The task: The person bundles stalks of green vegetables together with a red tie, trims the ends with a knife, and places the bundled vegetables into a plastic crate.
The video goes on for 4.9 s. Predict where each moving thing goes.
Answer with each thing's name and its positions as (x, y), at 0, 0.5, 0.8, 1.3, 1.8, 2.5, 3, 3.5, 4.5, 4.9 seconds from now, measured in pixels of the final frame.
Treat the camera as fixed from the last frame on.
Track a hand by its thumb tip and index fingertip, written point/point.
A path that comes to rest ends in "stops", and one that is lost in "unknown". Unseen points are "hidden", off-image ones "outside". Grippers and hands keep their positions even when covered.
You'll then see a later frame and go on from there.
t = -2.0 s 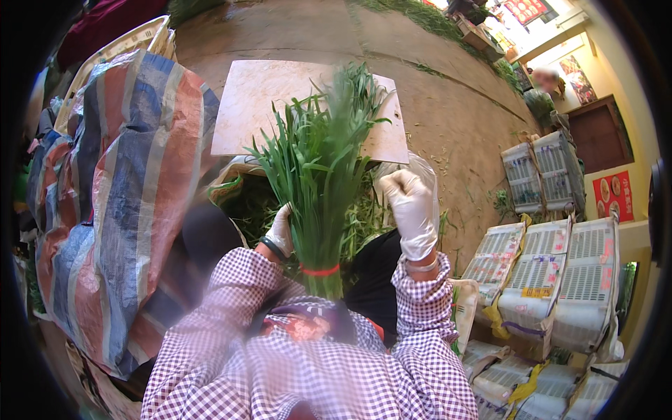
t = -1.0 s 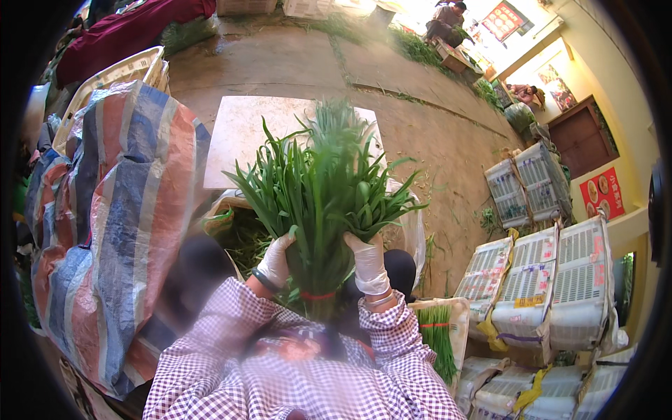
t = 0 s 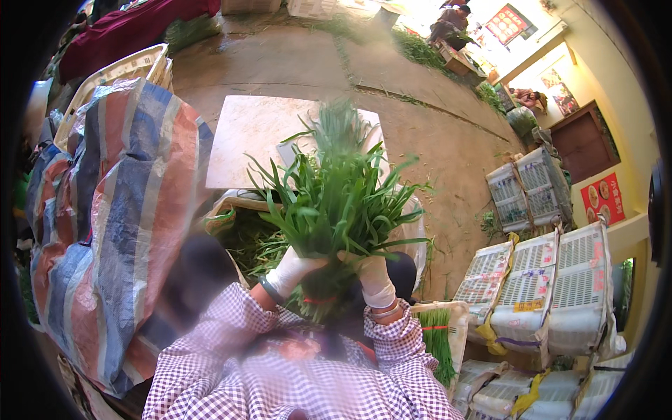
bundle of green stalks with red tie: (329, 233) (338, 238) (339, 238) (341, 247) (332, 248) (332, 250) (331, 250) (329, 249) (318, 245) (317, 247)
left hand: (323, 255)/(327, 237) (323, 248)/(326, 232) (318, 252)/(327, 243) (312, 255)/(319, 241) (312, 263)/(320, 249) (315, 267)/(320, 249) (312, 268)/(317, 252) (310, 269)/(313, 252) (291, 255)/(296, 242) (290, 253)/(296, 242)
right hand: (344, 250)/(349, 234) (371, 247)/(376, 236) (371, 257)/(375, 246) (379, 254)/(390, 239) (404, 225)/(402, 214) (386, 235)/(384, 227) (391, 232)/(381, 221) (384, 231)/(385, 224) (373, 251)/(379, 241) (375, 246)/(376, 238)

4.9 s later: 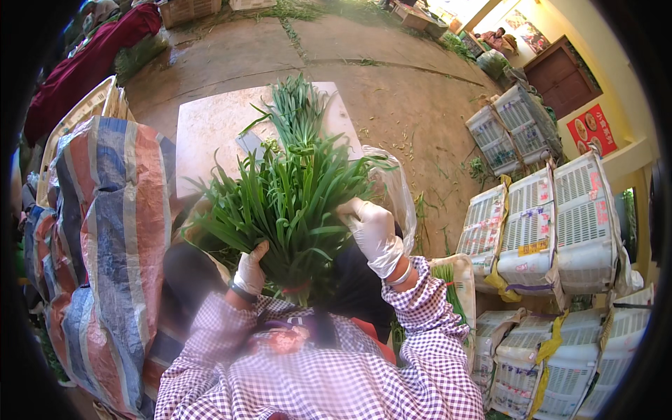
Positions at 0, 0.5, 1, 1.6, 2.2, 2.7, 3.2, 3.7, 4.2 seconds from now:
bundle of green stalks with red tie: (289, 229) (281, 226) (281, 226) (281, 226) (282, 225) (278, 224) (321, 193) (327, 208) (274, 226)
left hand: (262, 241)/(269, 229) (252, 238)/(259, 225) (257, 242)/(261, 228) (255, 239)/(260, 225) (251, 240)/(257, 228) (250, 239)/(257, 226) (364, 245)/(344, 199) (293, 242)/(278, 214) (257, 232)/(267, 218)
right hand: (343, 214)/(342, 206) (382, 236)/(377, 223) (347, 213)/(345, 196) (351, 200)/(353, 198) (363, 204)/(360, 196) (378, 195)/(381, 185) (302, 260)/(307, 231) (320, 250)/(316, 230) (272, 286)/(262, 264)

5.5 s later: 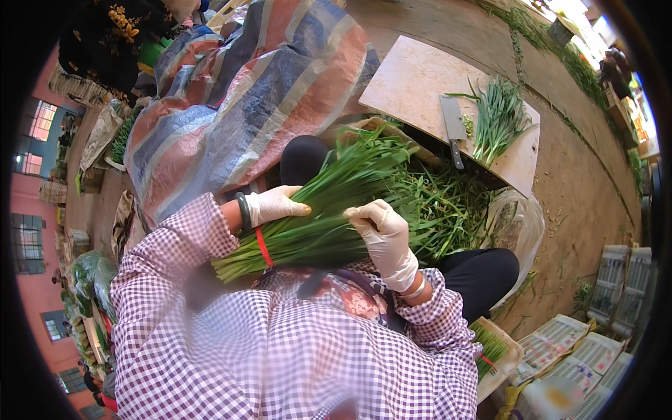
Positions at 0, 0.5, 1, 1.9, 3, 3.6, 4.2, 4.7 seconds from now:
bundle of green stalks with red tie: (320, 215) (316, 219) (306, 221) (313, 220) (318, 214) stops
left hand: (312, 213)/(321, 200) (299, 215)/(311, 207) (283, 221)/(299, 219) (291, 220)/(298, 219) (300, 221)/(292, 205) (298, 219)/(294, 204) (306, 222)/(295, 204) (303, 218)/(297, 203)
right hand: (353, 216)/(353, 212) (372, 228)/(369, 213) (327, 257)/(324, 247) (355, 240)/(353, 225) (361, 208)/(360, 192) (357, 207)/(351, 198) (360, 204)/(352, 196) (362, 217)/(350, 201)

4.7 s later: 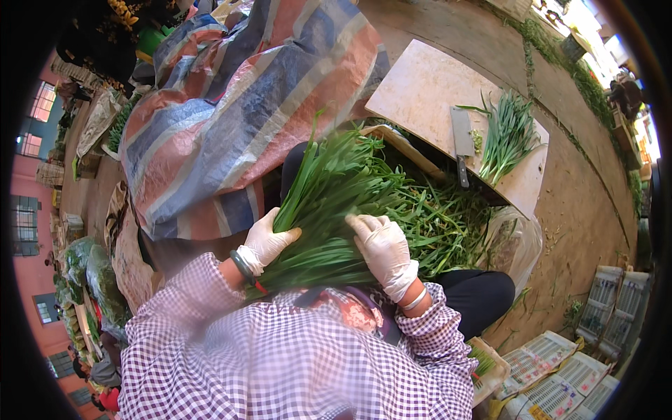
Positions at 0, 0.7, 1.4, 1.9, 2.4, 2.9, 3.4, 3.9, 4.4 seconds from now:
left hand: (299, 230)/(294, 214) (300, 232)/(295, 214) (299, 231)/(293, 215) (299, 228)/(292, 218) (298, 228)/(293, 216) (297, 227)/(294, 210) (291, 222)/(294, 213) (290, 221)/(294, 212) (281, 221)/(290, 218)
right hand: (361, 235)/(351, 218) (355, 227)/(353, 216) (356, 224)/(352, 221) (431, 202)/(431, 194) (371, 201)/(372, 188) (385, 180)/(384, 179) (397, 203)/(397, 198) (365, 246)/(366, 241) (343, 237)/(336, 220)

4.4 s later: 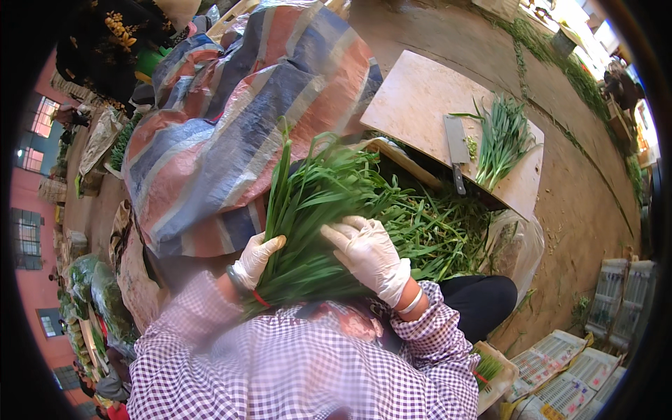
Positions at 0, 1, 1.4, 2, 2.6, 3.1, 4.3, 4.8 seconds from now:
bundle of green stalks with red tie: (307, 239) (306, 234) (313, 233) (330, 230) (305, 233) (306, 235) (333, 248) (294, 259)
left hand: (282, 237)/(291, 234) (293, 239)/(295, 227) (297, 235)/(300, 233) (315, 238)/(310, 225) (286, 231)/(297, 227) (288, 235)/(296, 235) (313, 257)/(304, 225) (255, 309)/(240, 274)
right hand: (342, 250)/(334, 233) (329, 245)/(320, 233) (344, 235)/(347, 225) (325, 247)/(323, 226) (318, 264)/(321, 232) (321, 248)/(323, 223) (397, 189)/(402, 171) (305, 286)/(281, 243)

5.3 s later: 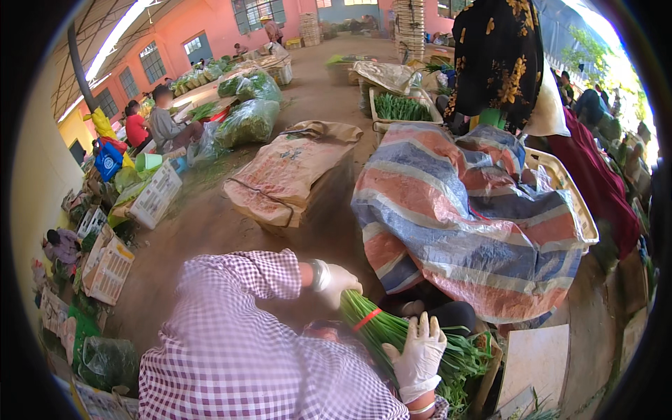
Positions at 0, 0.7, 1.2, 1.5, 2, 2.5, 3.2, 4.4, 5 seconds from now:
bundle of green stalks with red tie: (404, 338) (442, 359) (451, 391) (464, 394) (488, 388) outside outside outside outside
left hand: (339, 310)/(357, 295) (393, 335)/(433, 281) (451, 405)/(483, 386) (473, 395)/(502, 374) (476, 398)/(501, 386) outside outside outside outside
right hand: (384, 347)/(417, 317) (425, 350)/(468, 327) (448, 383)/(500, 369) (429, 408)/(481, 403) outside outside unknown

